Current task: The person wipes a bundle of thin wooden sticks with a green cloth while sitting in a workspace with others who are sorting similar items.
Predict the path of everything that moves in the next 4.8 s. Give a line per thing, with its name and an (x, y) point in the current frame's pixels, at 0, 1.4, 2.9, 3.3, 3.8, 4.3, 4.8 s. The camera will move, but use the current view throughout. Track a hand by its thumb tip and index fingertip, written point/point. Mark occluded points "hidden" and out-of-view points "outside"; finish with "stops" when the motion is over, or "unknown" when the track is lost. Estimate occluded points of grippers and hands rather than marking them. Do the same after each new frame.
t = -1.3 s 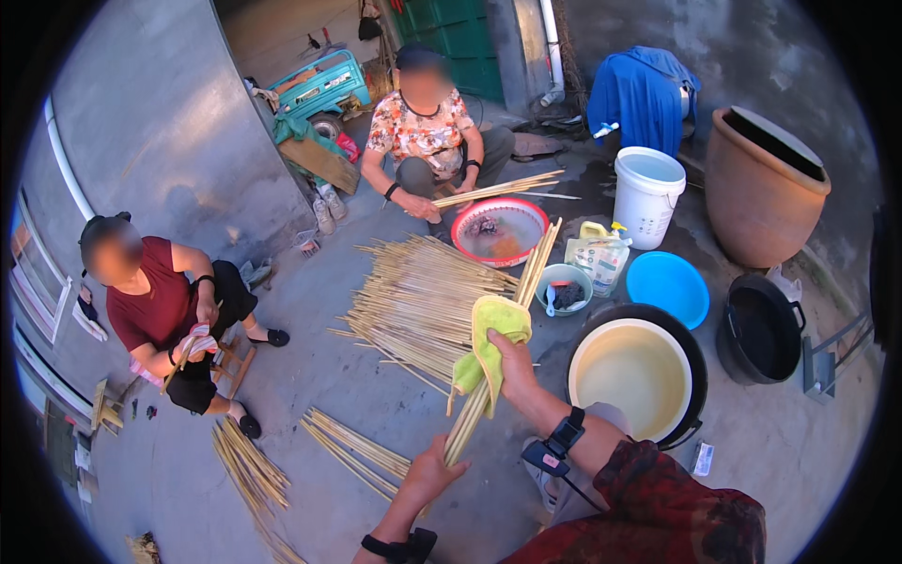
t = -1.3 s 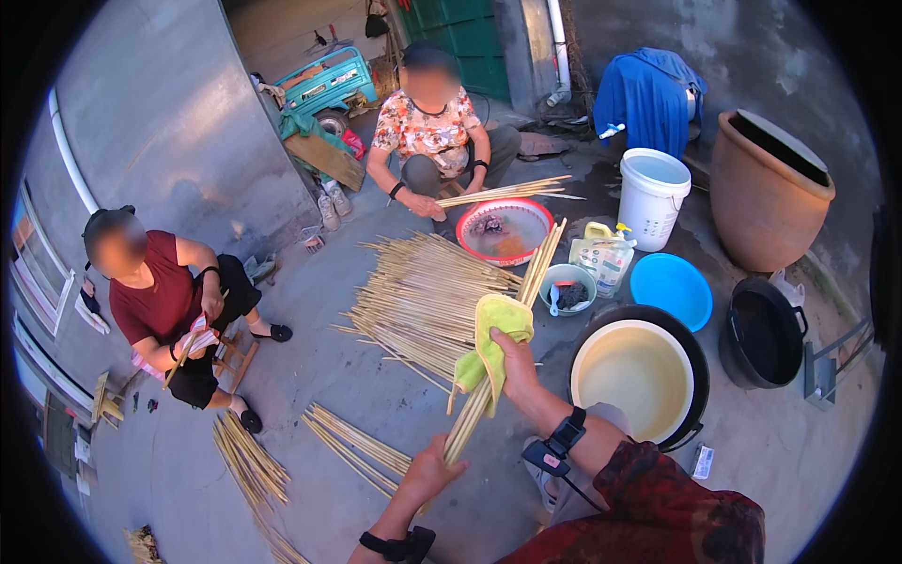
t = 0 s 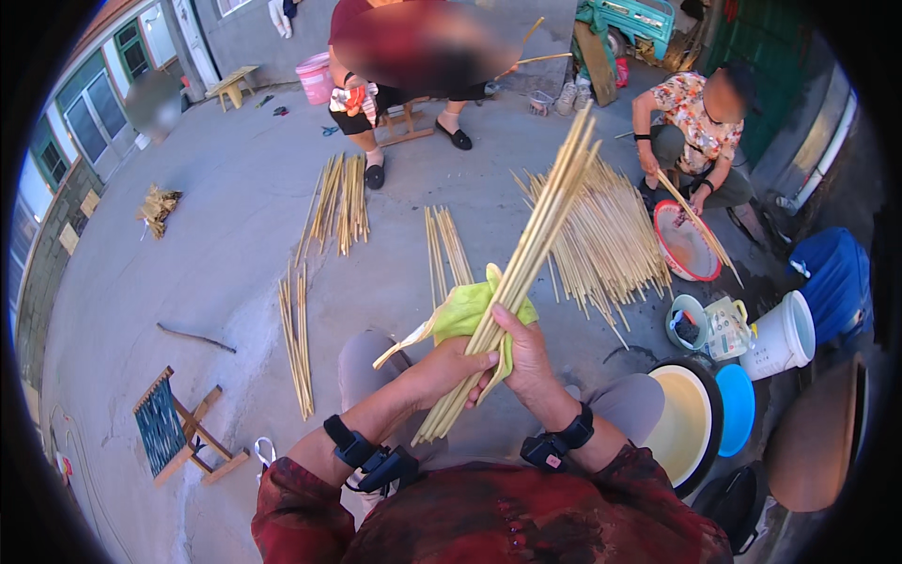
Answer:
green cloth: (472, 313) (452, 287) (603, 270) (578, 325) (546, 329) (539, 338) (526, 339)
bundle of thin wooden sticks: (510, 282) (457, 263) (297, 340) (308, 341) (313, 344) (324, 357) (314, 392)
left hand: (497, 356)/(493, 367) (415, 317)/(410, 307) (315, 409)/(305, 406) (320, 395)/(312, 394) (327, 397)/(308, 389) (329, 414)/(320, 410) (340, 448)/(319, 447)
right hand: (502, 311)/(494, 290) (458, 280)/(446, 273) (614, 238)/(610, 230) (581, 302)/(583, 291) (546, 309)/(547, 299) (538, 323)/(539, 309) (531, 318)/(531, 308)

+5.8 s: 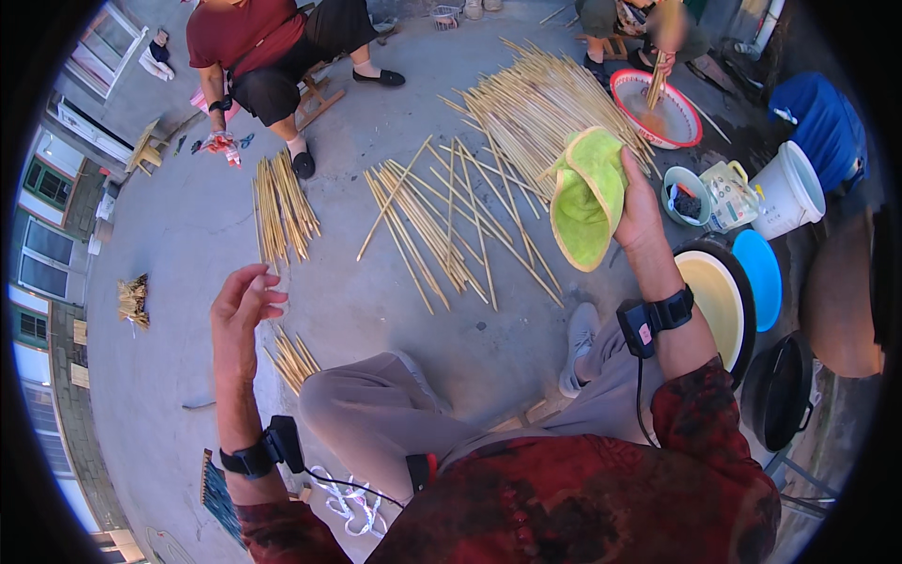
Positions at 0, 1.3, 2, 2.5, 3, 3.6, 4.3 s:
green cloth: (586, 195) (615, 221) (601, 220) (600, 218) (572, 218) (538, 189) (574, 216)
bundle of thin wooden sticks: (486, 219) (486, 219) (453, 238) (446, 229) (437, 234) (579, 209) (553, 209)
left hand: (261, 281)/(270, 273) (516, 225)/(500, 200) (461, 241)/(437, 219) (450, 243)/(435, 224) (444, 236)/(434, 224) (562, 251)/(571, 260) (535, 277)/(535, 282)
right hand: (625, 150)/(595, 145) (633, 204)/(622, 208) (619, 206)/(610, 211) (614, 205)/(605, 206) (580, 196)/(568, 204) (574, 176)/(563, 165) (594, 163)/(566, 166)

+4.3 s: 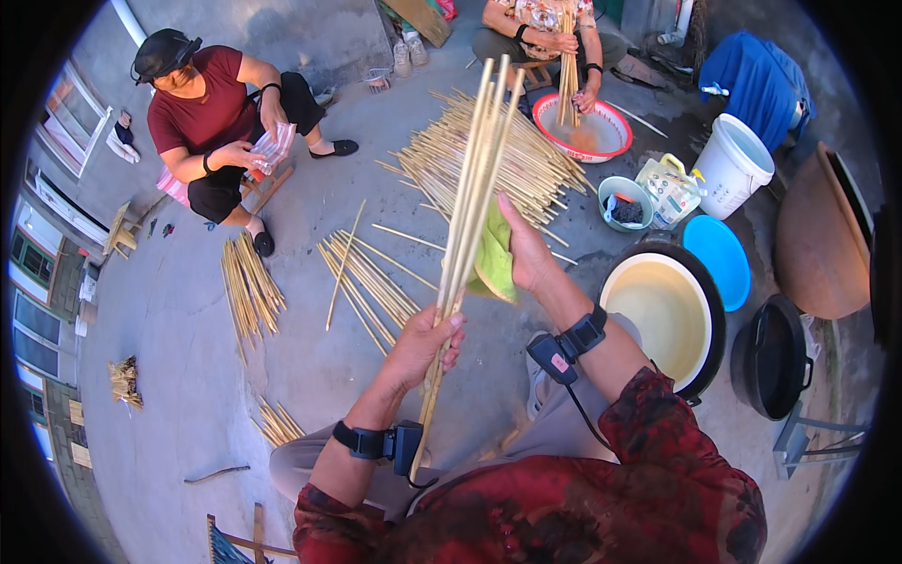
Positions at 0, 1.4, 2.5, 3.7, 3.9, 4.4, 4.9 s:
green cloth: (492, 254) (470, 246) (472, 258) (577, 185) (542, 195) (558, 195) (558, 196)
bundle of thin wooden sticks: (458, 254) (496, 239) (465, 267) (385, 297) (410, 302) (407, 282) (393, 285)
left hand: (459, 317)/(463, 322) (491, 286)/(487, 272) (479, 306)/(476, 314) (311, 398)/(299, 390) (328, 400)/(317, 393) (331, 362)/(328, 348) (309, 346)/(308, 326)
right hand: (500, 200)/(478, 209) (471, 256)/(458, 243) (471, 227)/(461, 226) (589, 162)/(570, 156) (556, 165)/(529, 165) (581, 166)/(552, 158) (578, 167)/(551, 163)

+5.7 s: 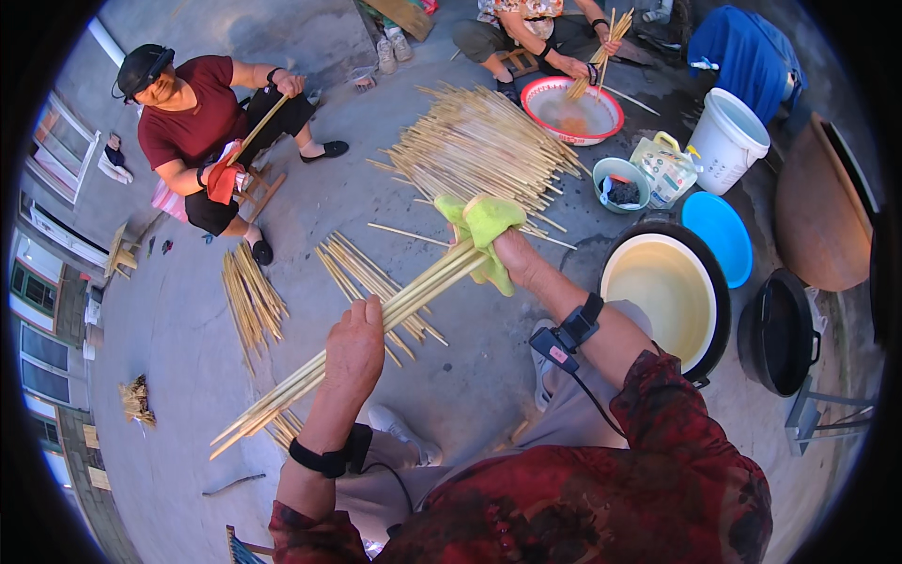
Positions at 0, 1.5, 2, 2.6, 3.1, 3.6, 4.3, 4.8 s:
green cloth: (483, 230) (516, 205) (470, 255) (485, 233) (567, 190) (517, 210) (467, 296) (508, 239)
bundle of thin wooden sticks: (366, 331) (472, 274) (451, 248) (475, 258) (446, 313) (276, 361) (440, 293) (448, 325)
left hand: (370, 330)/(370, 304) (433, 326)/(456, 335) (455, 305)/(455, 313) (473, 306)/(464, 312) (416, 362)/(401, 355) (268, 428)/(272, 441) (454, 335)/(456, 343) (443, 394)/(443, 398)
right hand: (473, 211)/(456, 231) (522, 162)/(501, 167) (465, 229)/(453, 234) (484, 201)/(484, 202) (586, 161)/(581, 163) (532, 171)/(507, 174) (452, 286)/(443, 289) (504, 207)/(499, 208)

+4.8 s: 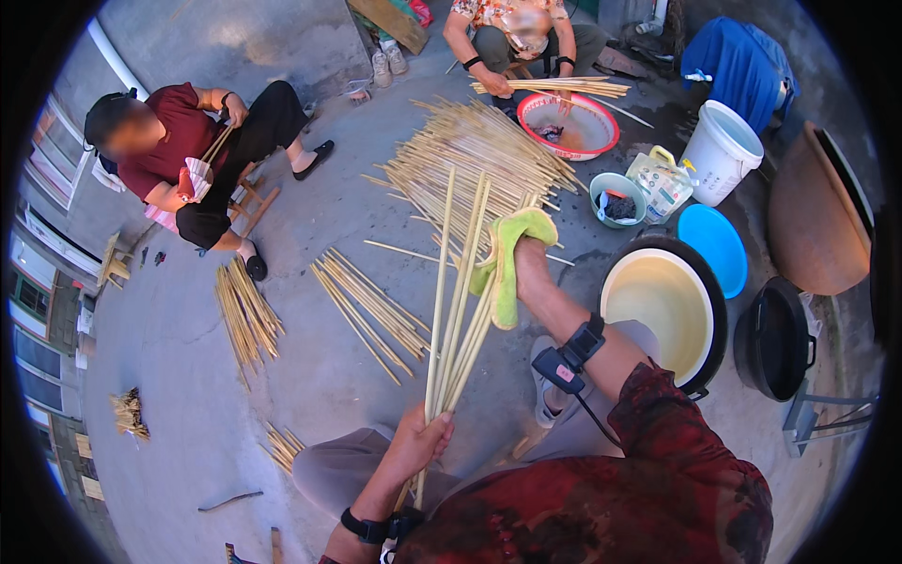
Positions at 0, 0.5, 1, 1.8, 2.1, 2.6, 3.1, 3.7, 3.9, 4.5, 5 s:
green cloth: (510, 258) (504, 250) (462, 329) (483, 275) (474, 272) (467, 284) (467, 292) (574, 201) (530, 226) (474, 298) (575, 211)
bundle of thin wooden sticks: (451, 345) (363, 364) (442, 323) (479, 288) (471, 281) (443, 281) (444, 273) (401, 372) (413, 309) (447, 292) (453, 335)
left hand: (448, 415)/(447, 419) (375, 441)/(378, 444) (429, 378)/(422, 369) (456, 345)/(479, 346) (475, 351)/(491, 353) (456, 344)/(461, 353) (452, 350)/(455, 351) (384, 480)/(390, 472) (397, 433)/(405, 426) (452, 370)/(455, 369) (373, 460)/(367, 439)
right hand: (506, 226)/(501, 226) (521, 213)/(506, 214) (455, 307)/(447, 310) (482, 261)/(473, 255) (473, 262)/(466, 252) (455, 273)/(447, 269) (454, 278)/(447, 274) (590, 172)/(580, 170) (544, 196)/(523, 195) (462, 281)/(452, 285) (580, 181)/(572, 180)

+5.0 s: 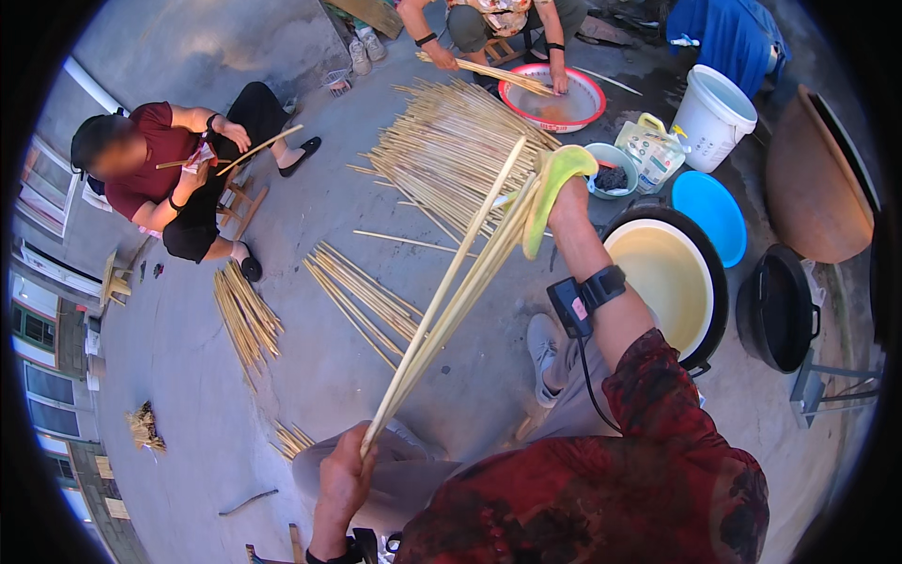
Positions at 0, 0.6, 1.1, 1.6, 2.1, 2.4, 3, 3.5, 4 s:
green cloth: (555, 186) (441, 297) (546, 199) (396, 352) (443, 257) (460, 242) (436, 256) (452, 238) (424, 255)
bundle of thin wooden sticks: (437, 324) (436, 286) (404, 368) (319, 382) (452, 255) (463, 264) (441, 260) (459, 245) (431, 257)
left hand: (371, 454)/(363, 434) (417, 366)/(406, 336) (342, 457)/(340, 428) (312, 388)/(317, 372) (356, 309)/(344, 268) (358, 328)/(357, 300) (432, 295)/(424, 273) (397, 319)/(404, 297) (416, 325)/(416, 309)
right hand: (559, 155)/(550, 155) (429, 270)/(423, 268) (557, 164)/(555, 164) (397, 358)/(380, 337) (431, 251)/(424, 237) (461, 221)/(451, 210) (424, 272)/(426, 262) (440, 227)/(437, 226) (416, 243)/(413, 244)

